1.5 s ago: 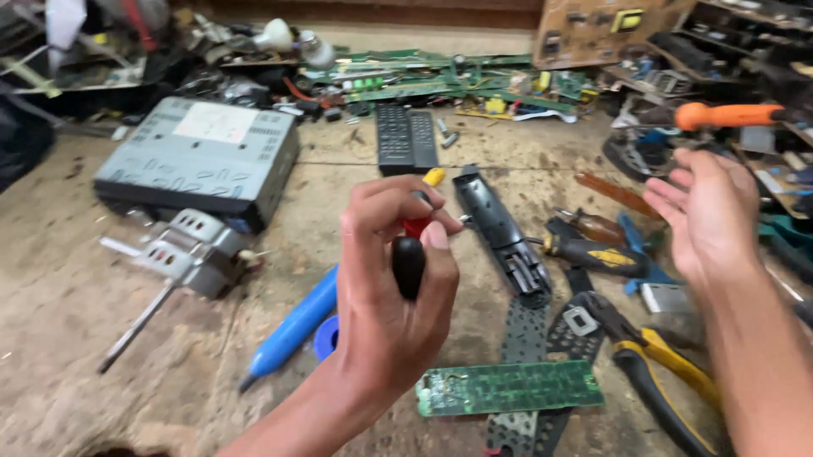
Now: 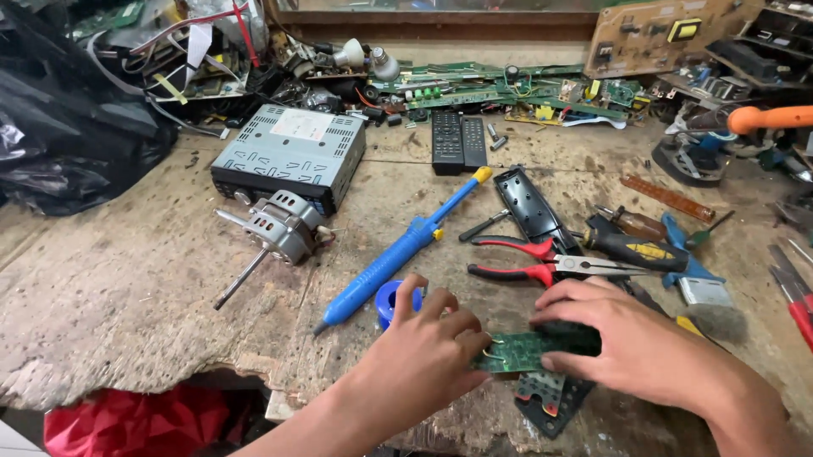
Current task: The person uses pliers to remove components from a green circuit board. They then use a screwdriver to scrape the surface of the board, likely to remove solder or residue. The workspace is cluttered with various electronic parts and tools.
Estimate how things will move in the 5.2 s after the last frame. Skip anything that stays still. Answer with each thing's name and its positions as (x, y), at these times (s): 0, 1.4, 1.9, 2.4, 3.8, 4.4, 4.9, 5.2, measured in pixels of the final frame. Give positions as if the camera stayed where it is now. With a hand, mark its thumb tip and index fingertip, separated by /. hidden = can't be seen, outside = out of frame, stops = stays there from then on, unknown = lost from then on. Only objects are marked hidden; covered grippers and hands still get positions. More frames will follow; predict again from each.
long green circuit board with wire loop: (536, 349) (540, 295) (514, 308) (535, 304) (514, 288) (507, 212) (546, 242) (499, 250)
red utility knife: (798, 305) (798, 305) hidden hidden outside (704, 221) (590, 213) (567, 207)
left hand: (490, 385)/(478, 350) (479, 322)/(487, 292) (461, 328)/(465, 293) (488, 352)/(476, 308) (493, 346)/(451, 318) (499, 269)/(479, 258) (503, 195)/(556, 220) (475, 224)/(535, 254)
right hand: (538, 362)/(529, 328) (562, 323)/(545, 268) (597, 198)/(589, 178) (635, 212)/(632, 192) (774, 320)/outside (721, 212)/(704, 191) (557, 232)/(556, 219) (587, 208)/(573, 201)

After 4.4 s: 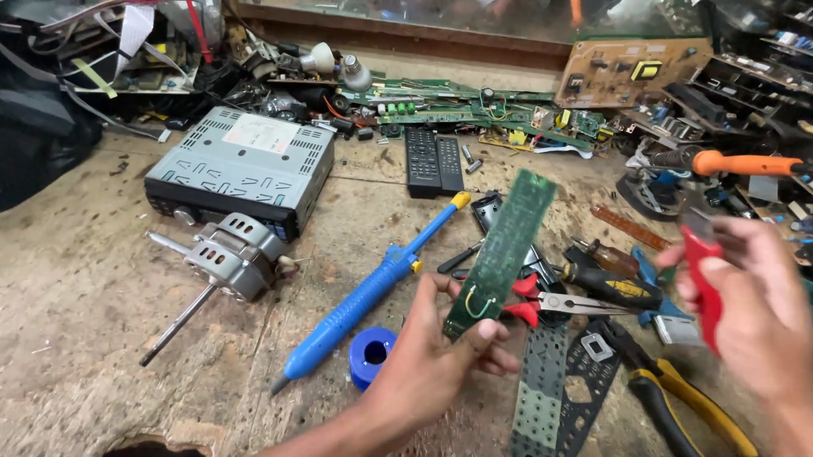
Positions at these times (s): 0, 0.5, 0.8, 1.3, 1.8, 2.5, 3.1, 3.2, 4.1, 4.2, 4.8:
long green circuit board with wire loop: (500, 256) (538, 287) (486, 292) (465, 282) (467, 289) (466, 294) (467, 295) (467, 295) (463, 286) stops
red utility knife: (704, 277) (598, 276) (583, 274) (540, 297) (541, 304) (531, 299) (532, 299) (530, 298) (546, 299) stops
left hand: (493, 321)/(469, 306) (498, 237)/(548, 263) (462, 265)/(523, 297) (442, 250)/(495, 283) (440, 254)/(497, 287) (440, 257)/(494, 290) (441, 259)/(499, 289) (441, 259)/(497, 288) (432, 256)/(494, 287) stops
right hand: (708, 263)/(690, 239) (547, 276)/(544, 260) (587, 257)/(562, 242) (500, 298)/(508, 288) (502, 308)/(507, 297) (488, 302)/(497, 289) (491, 299)/(500, 291) (488, 299)/(497, 287) (503, 303)/(511, 288) stops

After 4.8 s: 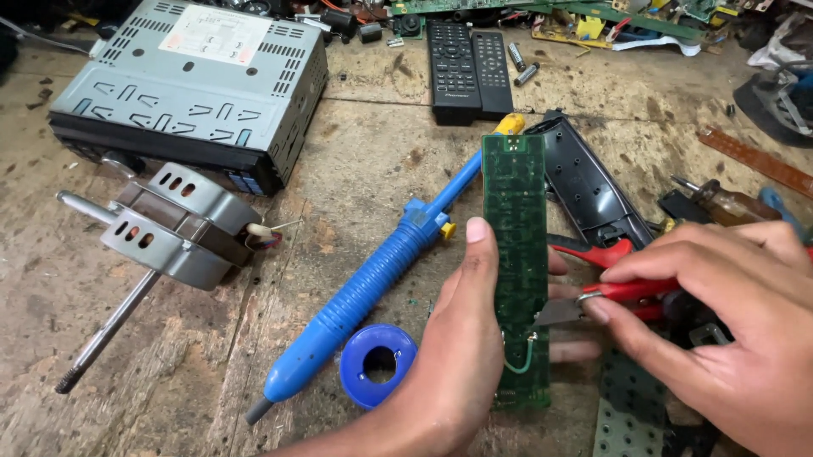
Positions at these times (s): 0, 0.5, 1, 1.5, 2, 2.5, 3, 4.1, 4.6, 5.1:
red utility knife: (661, 292) (663, 295) (643, 299) (631, 304) (633, 308) (636, 308) (652, 296) (657, 294) (649, 295) (630, 306)
left hand: (473, 224)/(567, 265) (476, 225)/(568, 268) (481, 226)/(570, 272) (481, 224)/(568, 269) (483, 225)/(571, 272) (481, 222)/(574, 270) (471, 224)/(557, 265) (461, 218)/(552, 258) (468, 225)/(560, 267) (475, 224)/(563, 270)
right hand: (591, 299)/(605, 278) (589, 316)/(603, 284) (572, 311)/(590, 284) (560, 323)/(584, 290) (556, 319)/(581, 295) (559, 320)/(586, 291) (581, 295)/(601, 283) (583, 307)/(608, 289) (577, 307)/(601, 284) (559, 324)/(584, 291)

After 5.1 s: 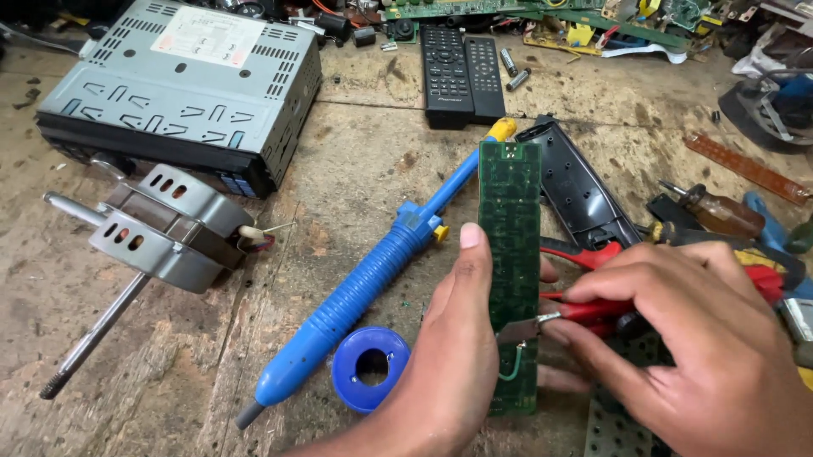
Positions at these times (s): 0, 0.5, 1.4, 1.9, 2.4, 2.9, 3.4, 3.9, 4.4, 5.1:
long green circuit board with wire loop: (512, 275) (515, 275) (507, 272) (510, 270) (510, 272) (506, 271) (506, 272) (506, 271) (506, 272) (470, 252)
red utility knife: (620, 308) (627, 307) (658, 284) (632, 297) (638, 293) (653, 280) (655, 292) (645, 297) stops
left hand: (468, 227)/(555, 273) (472, 224)/(561, 275) (463, 227)/(552, 270) (465, 227)/(554, 271) (465, 226)/(551, 270) (462, 227)/(551, 267) (459, 229)/(549, 267) (459, 228)/(543, 266) (462, 226)/(549, 265) (414, 222)/(515, 238)
right hand: (551, 326)/(575, 293) (558, 321)/(582, 293) (587, 293)/(611, 275) (564, 308)/(584, 285) (565, 303)/(592, 284) (578, 285)/(607, 269) (579, 294)/(604, 286) (571, 299)/(595, 286) (570, 301)/(598, 285) (568, 293)/(592, 277)

